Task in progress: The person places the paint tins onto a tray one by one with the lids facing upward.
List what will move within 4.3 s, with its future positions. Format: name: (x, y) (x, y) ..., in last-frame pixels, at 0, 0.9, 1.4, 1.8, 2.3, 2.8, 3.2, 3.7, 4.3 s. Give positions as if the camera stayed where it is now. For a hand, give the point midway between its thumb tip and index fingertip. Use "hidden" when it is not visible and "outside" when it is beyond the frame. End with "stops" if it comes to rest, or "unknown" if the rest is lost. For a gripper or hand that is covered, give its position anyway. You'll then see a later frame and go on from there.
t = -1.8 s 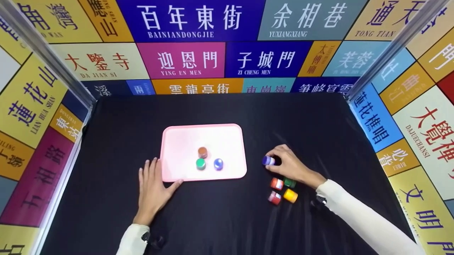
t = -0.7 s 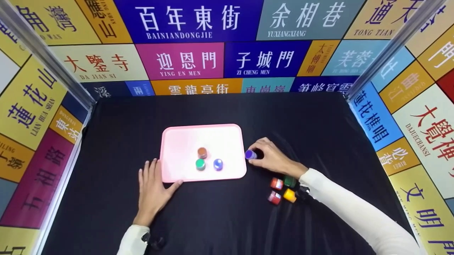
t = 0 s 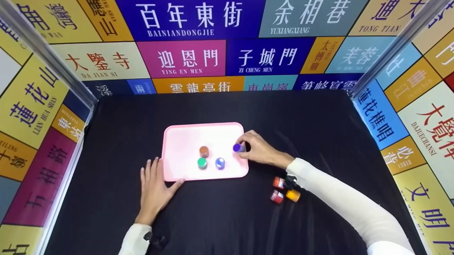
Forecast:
purple paint tin: (238, 148) (225, 148) (220, 150) stops
right hand: (242, 147) (228, 148) (223, 149) (224, 147) (239, 144) (253, 148) (265, 149) (275, 155) (289, 164)

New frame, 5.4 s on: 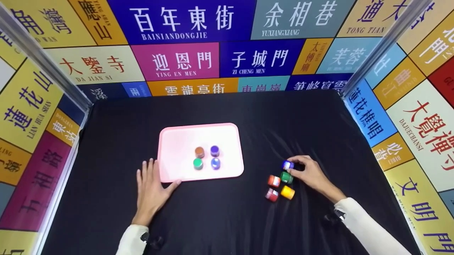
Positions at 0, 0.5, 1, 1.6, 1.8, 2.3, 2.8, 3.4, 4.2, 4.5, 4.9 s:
dark blue paint tin: (288, 166) (285, 163) (274, 159) (260, 157) (257, 157) (249, 155) (241, 156) (232, 159) stops
right hand: (292, 163) (290, 160) (279, 155) (265, 153) (261, 153) (252, 152) (244, 153) (235, 156) (231, 156) (232, 155) (243, 155)

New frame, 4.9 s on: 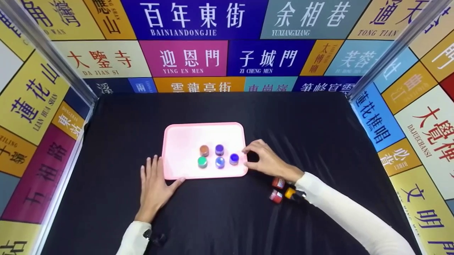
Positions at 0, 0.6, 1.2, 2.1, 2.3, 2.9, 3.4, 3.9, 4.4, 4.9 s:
orange paint tin: (278, 183) (278, 183) (278, 183) (278, 183) (278, 183) (277, 181) (275, 173) (269, 164) (263, 156) (256, 150)
right hand: (248, 155) (267, 156) (278, 169) (281, 179) (280, 180) (279, 181) (277, 172) (271, 163) (265, 155) (258, 148)

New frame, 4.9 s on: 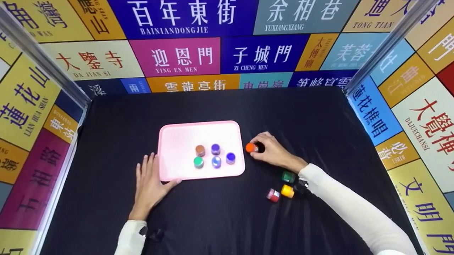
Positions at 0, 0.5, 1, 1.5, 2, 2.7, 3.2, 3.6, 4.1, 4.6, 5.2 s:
orange paint tin: (252, 148) (248, 144) (237, 143) (230, 143) stops
right hand: (255, 146) (251, 143) (240, 143) (233, 142) (232, 142) (250, 142) (265, 149) (278, 157) (288, 168) (291, 173) (291, 172)

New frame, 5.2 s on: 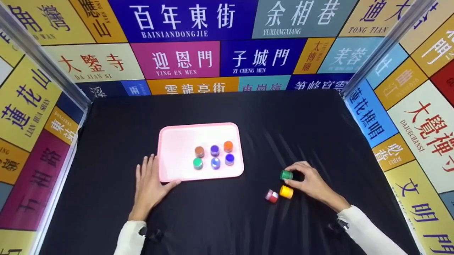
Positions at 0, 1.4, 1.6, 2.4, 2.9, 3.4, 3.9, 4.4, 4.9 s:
dark green paint tin: (287, 175) (261, 147) (256, 144) (238, 138) (229, 134) (219, 135) (211, 137) (205, 140) (205, 140)
right hand: (289, 173) (264, 146) (259, 142) (241, 135) (231, 133) (221, 134) (214, 135) (207, 137) (221, 133)

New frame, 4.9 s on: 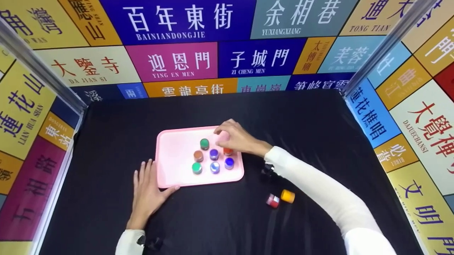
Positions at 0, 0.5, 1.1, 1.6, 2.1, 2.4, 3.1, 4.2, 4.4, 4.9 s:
dark red paint tin: (273, 201) (273, 201) (273, 201) (273, 201) (273, 201) (273, 201) (274, 201) (266, 176) (264, 172) (259, 163)
right hand: (220, 136) (240, 141) (252, 154) (261, 171) (267, 183) (270, 189) (272, 199) (265, 175) (263, 171) (260, 162)

